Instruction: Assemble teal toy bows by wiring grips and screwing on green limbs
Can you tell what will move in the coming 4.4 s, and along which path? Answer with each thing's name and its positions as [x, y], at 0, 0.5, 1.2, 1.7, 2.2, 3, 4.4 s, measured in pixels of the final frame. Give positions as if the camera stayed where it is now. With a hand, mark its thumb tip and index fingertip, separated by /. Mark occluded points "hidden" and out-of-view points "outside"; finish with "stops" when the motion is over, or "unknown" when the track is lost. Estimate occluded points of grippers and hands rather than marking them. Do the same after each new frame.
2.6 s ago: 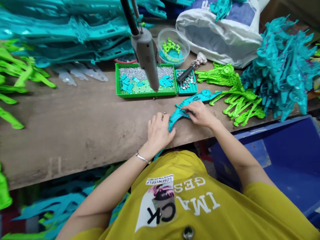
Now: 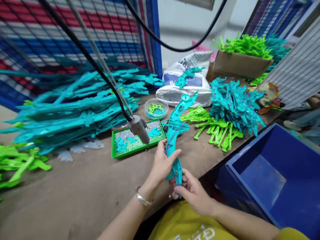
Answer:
teal toy bow half: [173, 137] [186, 67] [187, 70] stops
teal toy bow half: hidden hidden hidden [226, 91] [221, 77] [174, 154] [148, 182]
red and blue LED wire: hidden hidden hidden hidden hidden [178, 160] [143, 192]
silver button battery: hidden [156, 160] [156, 160] [156, 160] [156, 160] [156, 160] [167, 164]
left hand: [179, 147]/[171, 140] [160, 186]/[162, 180] [163, 192]/[165, 185] [166, 190]/[167, 186] [171, 174]/[172, 171] [138, 196]/[137, 187] [133, 200]/[134, 186]
right hand: [174, 189]/[172, 176] [178, 90]/[182, 88] [195, 80]/[197, 79] [214, 89]/[219, 84] [215, 74]/[217, 71] [141, 192]/[152, 182] [168, 164]/[166, 164]

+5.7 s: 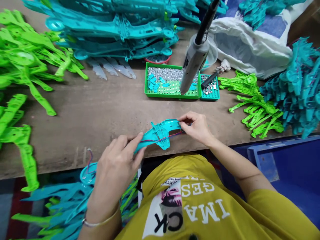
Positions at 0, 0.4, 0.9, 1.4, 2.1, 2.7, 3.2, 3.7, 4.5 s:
teal toy bow half: [160, 134] [160, 135] [160, 135] [162, 135] [168, 131] [166, 126] stops
red and blue LED wire: [158, 140] [158, 140] [158, 141] [160, 141] [165, 138] [166, 130] [154, 130] [149, 131] [148, 133]
left hand: [144, 147]/[143, 133] [144, 147]/[143, 134] [144, 147]/[144, 136] [145, 146]/[147, 135] [153, 143]/[155, 131] [154, 132]/[155, 123] [198, 125]/[198, 121] [200, 124]/[200, 122] [184, 135]/[184, 126]
right hand: [181, 123]/[176, 123] [186, 106]/[179, 103] [183, 104]/[179, 104] [183, 109]/[178, 108] [185, 125]/[181, 124] [204, 125]/[203, 120] [203, 122]/[202, 118] [203, 125]/[203, 122] [199, 121]/[201, 117]

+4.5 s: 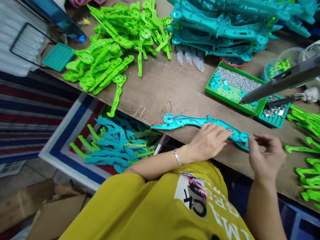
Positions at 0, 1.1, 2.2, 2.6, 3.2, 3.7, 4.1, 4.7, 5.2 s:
teal toy bow half: [209, 124] [207, 127] [207, 133] stops
red and blue LED wire: [193, 121] [209, 111] [238, 119] [234, 115] [231, 116] [223, 113] [205, 121] [196, 112] [220, 128]
left hand: [225, 142]/[229, 133] [174, 127]/[170, 113] [235, 111]/[233, 109] [235, 104]/[228, 104] [242, 114]/[236, 113] [226, 106]/[220, 122] [216, 118]/[212, 134] [199, 103]/[197, 111] [278, 158]/[280, 171]
right hand: [246, 137]/[250, 135] [206, 104]/[206, 102] [265, 125]/[272, 113] [236, 118]/[236, 116] [253, 109]/[250, 104] [233, 113]/[225, 109] outside outside [311, 123]/[302, 114]

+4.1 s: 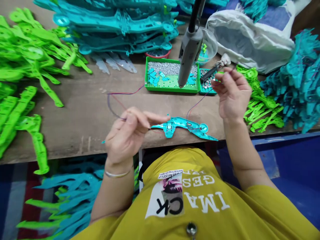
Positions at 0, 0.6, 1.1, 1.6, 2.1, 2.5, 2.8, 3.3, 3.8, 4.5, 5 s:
teal toy bow half: [169, 126] [169, 126] [169, 126] [169, 126] [170, 125] [176, 119] [169, 121] [169, 121] [169, 121] [172, 118] [172, 119]
red and blue LED wire: [142, 120] [132, 116] [155, 120] [184, 104] [144, 111] [169, 124] [168, 123] [166, 122] [172, 112] [173, 115] [174, 120]
left hand: [135, 114]/[149, 129] [119, 107]/[130, 115] [178, 124]/[192, 131] [204, 112]/[197, 116] [151, 105]/[159, 108] [174, 120]/[179, 124] [182, 134]/[181, 131] [168, 112]/[171, 111] [171, 113]/[173, 110] [167, 117]/[166, 110] [163, 129]/[163, 130]
right hand: [224, 74]/[222, 70] [274, 92]/[271, 92] [217, 81]/[213, 77] [181, 109]/[182, 104] [198, 140]/[195, 133] [196, 118]/[193, 111] [167, 117]/[162, 120] [164, 116]/[164, 128] [171, 112]/[171, 115] [184, 111]/[181, 113] [193, 112]/[192, 114]

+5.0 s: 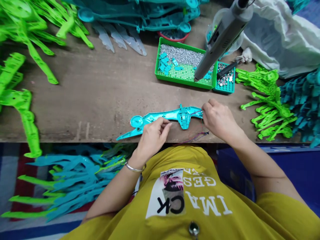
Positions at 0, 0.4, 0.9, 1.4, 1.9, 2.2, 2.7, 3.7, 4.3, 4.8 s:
left hand: [171, 125]/[170, 126] [175, 126]/[170, 124] [183, 121]/[179, 115] [172, 116]/[165, 117] [180, 114]/[177, 117] [184, 116]/[180, 120] [180, 116]/[177, 116] [180, 120]/[178, 119] [171, 118]/[175, 120] [174, 117]/[173, 118]
right hand: [205, 111]/[203, 113] [200, 112]/[198, 116] [198, 112]/[196, 115] [199, 112]/[196, 114] [201, 115]/[199, 117] [196, 114]/[194, 116] [194, 112]/[191, 113] [193, 113]/[189, 115] [190, 119]/[185, 118] [195, 115]/[191, 109]

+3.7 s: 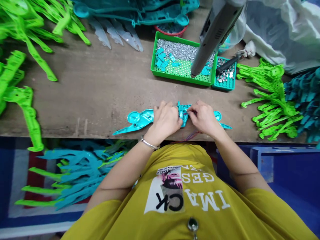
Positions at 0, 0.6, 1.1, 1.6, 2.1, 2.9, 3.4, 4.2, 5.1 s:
teal toy bow half: [182, 113] [179, 114] [181, 114] [182, 115] [182, 115] [182, 115] [182, 115] [183, 115] [198, 112]
red and blue LED wire: [184, 114] [178, 117] [176, 116] [176, 118] [176, 118] [176, 118] [172, 117] [151, 121] [177, 116]
left hand: [177, 117]/[175, 117] [167, 116]/[171, 117] [170, 115]/[169, 115] [169, 120]/[171, 119] [168, 120]/[171, 119] [168, 119]/[171, 119] [163, 115]/[164, 112] [115, 117]/[102, 111] [122, 109]/[119, 109]
right hand: [190, 111]/[187, 113] [186, 116]/[182, 116] [192, 112]/[189, 106] [187, 117]/[184, 107] [188, 117]/[184, 108] [188, 117]/[184, 108] [191, 114]/[184, 108] [187, 135]/[177, 131] [217, 118]/[215, 119]

